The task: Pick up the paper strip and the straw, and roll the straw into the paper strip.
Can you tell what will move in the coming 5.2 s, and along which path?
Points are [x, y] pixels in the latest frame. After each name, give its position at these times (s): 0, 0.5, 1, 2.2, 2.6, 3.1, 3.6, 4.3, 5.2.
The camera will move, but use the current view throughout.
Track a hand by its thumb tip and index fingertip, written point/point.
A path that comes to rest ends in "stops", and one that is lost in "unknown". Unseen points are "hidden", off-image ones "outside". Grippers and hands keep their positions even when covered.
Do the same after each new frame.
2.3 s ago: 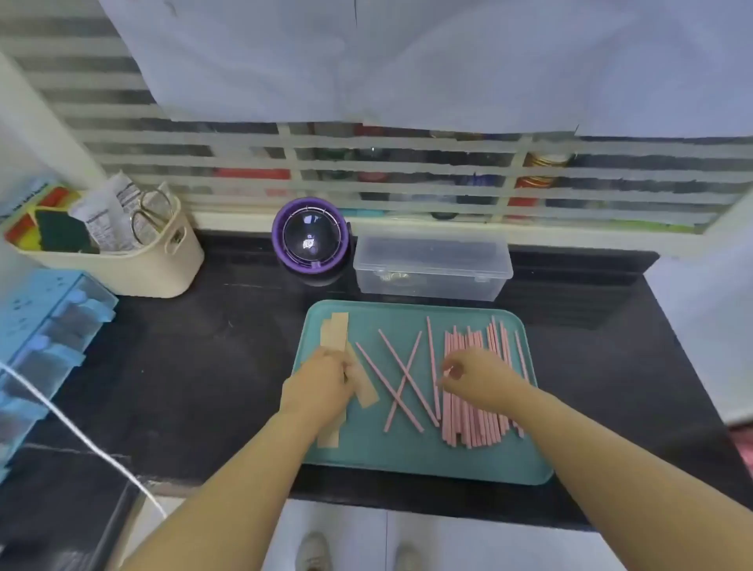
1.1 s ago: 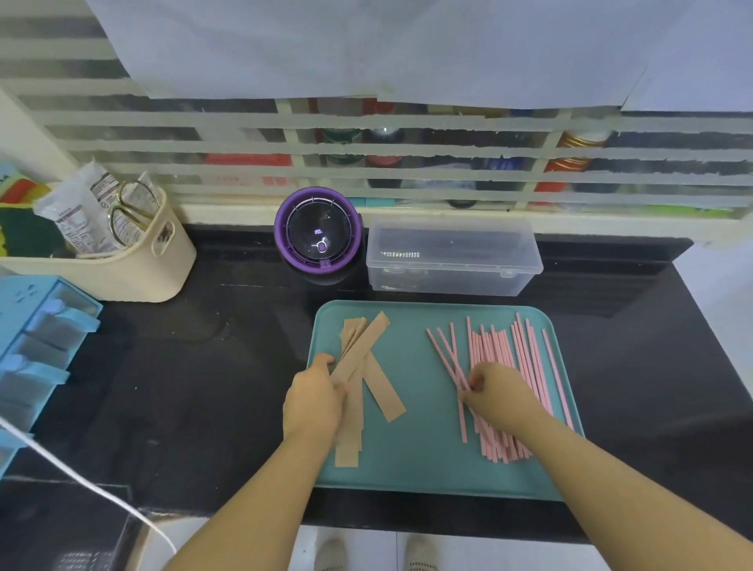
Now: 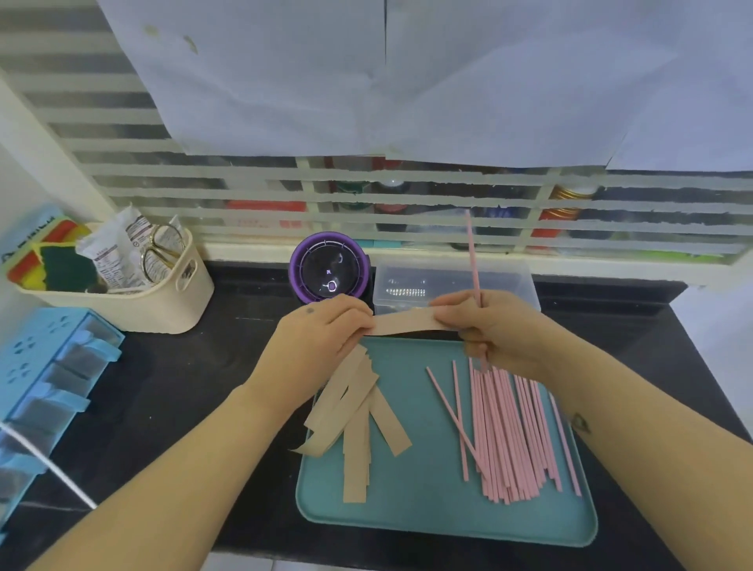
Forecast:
brown paper sleeve: [398, 321] [432, 280] [405, 255] [351, 222] [341, 227] [345, 230] [354, 225] [423, 268] [415, 266]
pink straw: [475, 283] [529, 230] [523, 228] [483, 257] [473, 299] [465, 295] [507, 256] [490, 251] [503, 243]
left hand: [365, 329]/[370, 324] [326, 257]/[335, 255] [360, 232]/[430, 237] [364, 220]/[395, 197] [349, 223]/[378, 198] [367, 233]/[392, 209] [378, 230]/[400, 208] [447, 300]/[441, 252] [466, 289]/[465, 243]
right hand: [437, 312]/[428, 313] [475, 261]/[468, 263] [455, 250]/[472, 268] [480, 267]/[445, 240] [471, 296]/[431, 266] [464, 290]/[427, 263] [452, 250]/[448, 253] [440, 263]/[439, 274] [448, 267]/[451, 275]

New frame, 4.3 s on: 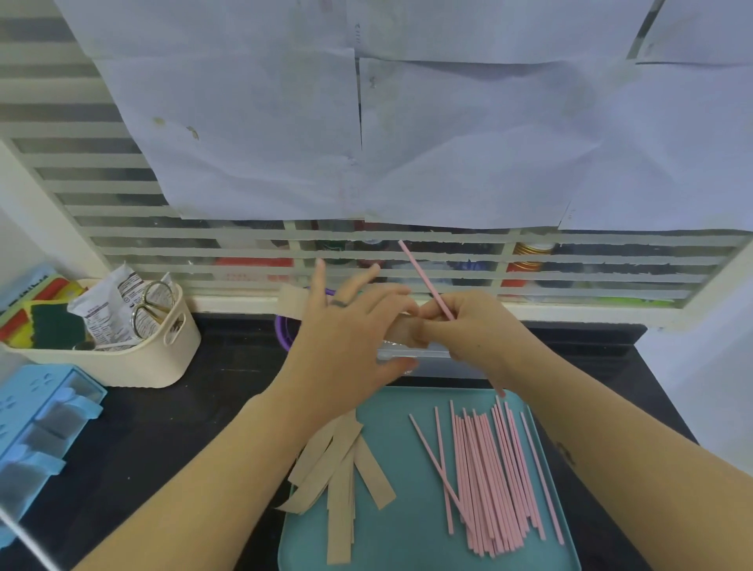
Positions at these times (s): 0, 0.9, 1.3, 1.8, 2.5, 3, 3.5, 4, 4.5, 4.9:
brown paper sleeve: [394, 328] [385, 330] [381, 336] [387, 333] [381, 333] [376, 331] [379, 335] [383, 332] [393, 342] [375, 364]
pink straw: [449, 316] [457, 311] [455, 316] [463, 316] [457, 280] [456, 325] [438, 313] [426, 316] [424, 323] [412, 317]
left hand: [416, 358]/[410, 314] [430, 350]/[426, 310] [412, 337]/[418, 316] [420, 349]/[418, 321] [413, 334]/[413, 306] [404, 335]/[403, 308] [409, 339]/[416, 320] [412, 339]/[419, 321] [426, 346]/[432, 333] [421, 336]/[427, 322]
right hand: [409, 324]/[408, 335] [414, 330]/[416, 338] [412, 334]/[412, 345] [419, 338]/[418, 340] [449, 279]/[444, 310] [453, 315]/[485, 343] [443, 305]/[436, 302] [428, 301]/[422, 270] [442, 286]/[439, 279] [443, 272]/[446, 256]

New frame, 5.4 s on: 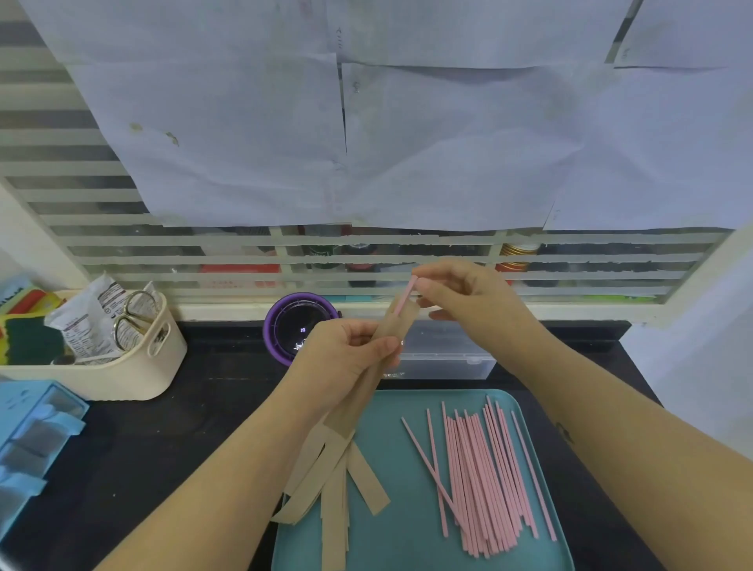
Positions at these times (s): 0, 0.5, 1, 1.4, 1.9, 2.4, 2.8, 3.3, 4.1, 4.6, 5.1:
brown paper sleeve: [369, 374] [340, 391] [326, 408] [344, 402] [368, 399] [374, 407] [376, 399] [376, 398] [399, 375] [406, 415] [386, 444]
pink straw: [393, 320] [360, 335] [349, 352] [370, 341] [399, 335] [406, 338] [404, 327] [410, 332] hidden hidden [407, 495]
pink straw: [432, 473] [425, 462] [436, 406] [450, 290] [443, 296] [421, 322] [411, 327] [417, 334] hidden hidden [413, 493]
left hand: [397, 339]/[403, 335] [361, 362]/[365, 355] [345, 379]/[351, 373] [365, 371]/[369, 363] [391, 370]/[396, 363] [401, 373]/[405, 369] [400, 366]/[405, 362] [404, 367]/[409, 361] [410, 384]/[413, 383] [345, 416]/[351, 403] [328, 479]/[321, 455]
right hand: [414, 280]/[410, 271] [436, 472]/[434, 462] [429, 380]/[416, 384] [454, 270]/[429, 277] [446, 278]/[425, 286] [451, 278]/[449, 253] [427, 314]/[416, 287] [424, 308]/[418, 304] [412, 371]/[411, 370] [439, 430]/[438, 442] [414, 442]/[415, 439]

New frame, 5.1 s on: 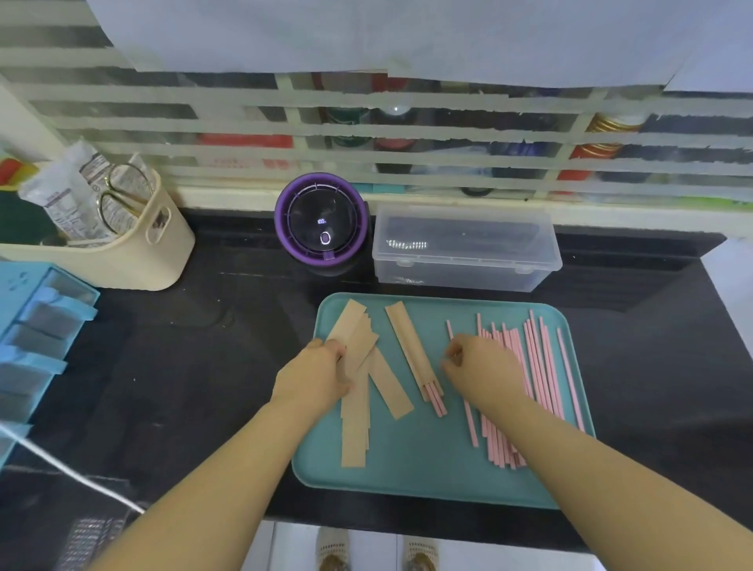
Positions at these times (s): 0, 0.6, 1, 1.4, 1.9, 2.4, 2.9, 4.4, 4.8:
brown paper sleeve: [353, 344] [353, 341] [357, 332] [359, 336] [355, 339] [382, 339] [455, 187] [468, 257] [447, 237]
pink straw: [464, 391] [460, 377] [476, 329] [536, 324] [547, 319] [544, 236] outside [625, 142] [693, 107]
left hand: [350, 380]/[343, 356] [352, 368]/[346, 349] [359, 363]/[352, 347] [351, 357]/[349, 366] [343, 338]/[337, 358] [430, 278]/[438, 270] [416, 239]/[420, 260] [443, 153]/[450, 115] [443, 168]/[447, 156]
right hand: [446, 351]/[446, 348] [458, 356]/[448, 348] [483, 322]/[470, 308] [491, 298]/[486, 308] [503, 281]/[470, 302] [424, 269]/[420, 261] [546, 108]/[534, 98] [441, 209]/[438, 222] [552, 88]/[495, 154]

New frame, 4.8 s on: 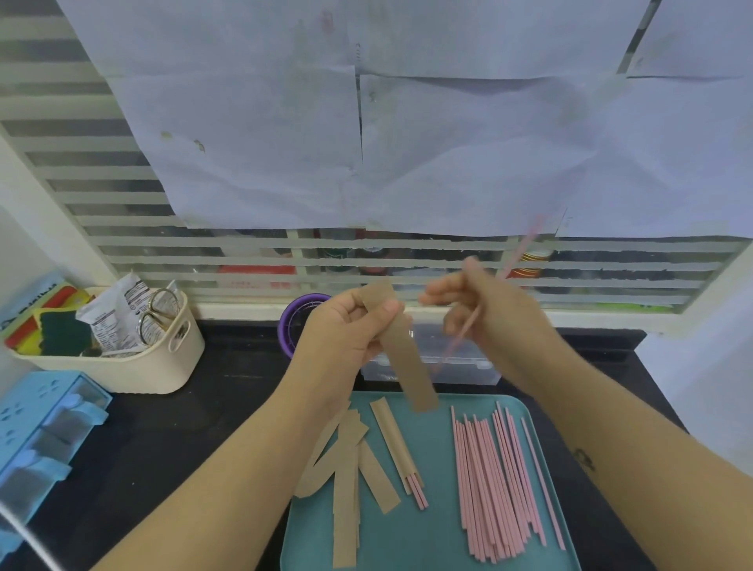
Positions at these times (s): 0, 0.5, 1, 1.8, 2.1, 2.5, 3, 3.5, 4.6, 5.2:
brown paper sleeve: [401, 347] [387, 376] [386, 370] [376, 352] [368, 367] [377, 378] [385, 404] [407, 413] [385, 399] [364, 446]
pink straw: [488, 294] [514, 260] [504, 257] [514, 245] [522, 235] [496, 240] [487, 264] [448, 284] [400, 329] [369, 376]
left hand: [395, 305]/[398, 296] [416, 316]/[414, 303] [412, 307]/[420, 304] [412, 313]/[404, 276] [415, 316]/[420, 284] [430, 329]/[422, 284] [433, 356]/[433, 308] [442, 368]/[442, 323] [413, 342]/[396, 292] [382, 389]/[380, 343]
right hand: [453, 261]/[425, 297] [444, 273]/[439, 276] [450, 272]/[436, 277] [453, 260]/[437, 259] [452, 258]/[440, 262] [447, 262]/[434, 272] [447, 305]/[433, 301] [412, 311]/[416, 319] [456, 358]/[444, 342] [459, 450]/[462, 453]

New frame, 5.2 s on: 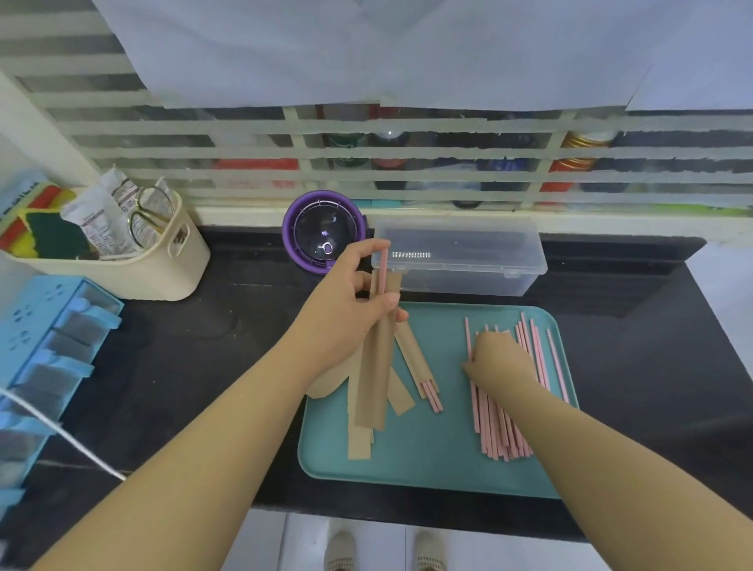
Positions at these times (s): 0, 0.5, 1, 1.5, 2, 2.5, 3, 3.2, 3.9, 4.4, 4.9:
brown paper sleeve: [413, 356] [413, 356] [413, 356] [413, 356] [413, 356] [413, 356] [413, 356] [413, 356] [413, 356] [406, 352] [403, 341]
brown paper sleeve: [376, 351] [370, 354] [401, 347] [420, 348] [431, 356] [433, 346] [428, 343] [427, 344] [439, 329] [406, 340] [404, 333]
curved brown paper sleeve: [333, 377] [333, 377] [333, 377] [333, 377] [333, 377] [333, 377] [333, 377] [333, 377] [333, 377] [352, 362] [329, 362]
pink straw: [382, 277] [371, 275] [410, 256] [433, 250] [451, 251] [447, 244] [431, 244] [431, 249] [479, 355] [444, 373] [443, 363]
pink straw: [472, 374] [463, 331] hidden [599, 48] [544, 137] [506, 173] [479, 215] [473, 224] [485, 354] [447, 370] [443, 358]
left hand: [398, 291]/[396, 238] [388, 294]/[382, 240] [427, 283]/[426, 220] [455, 300]/[452, 209] [469, 304]/[453, 192] [464, 291]/[428, 190] [451, 286]/[410, 187] [447, 292]/[411, 193] [353, 355]/[346, 335] [349, 378]/[341, 355] [332, 355]/[325, 376]
right hand: [477, 359]/[480, 362] [463, 316]/[462, 317] [495, 139]/[462, 148] [469, 156]/[461, 193] [454, 179]/[453, 178] [461, 170]/[449, 127] [438, 245]/[416, 194] [443, 240]/[420, 203] [489, 361]/[486, 361] [455, 371]/[457, 374] [433, 362]/[445, 341]

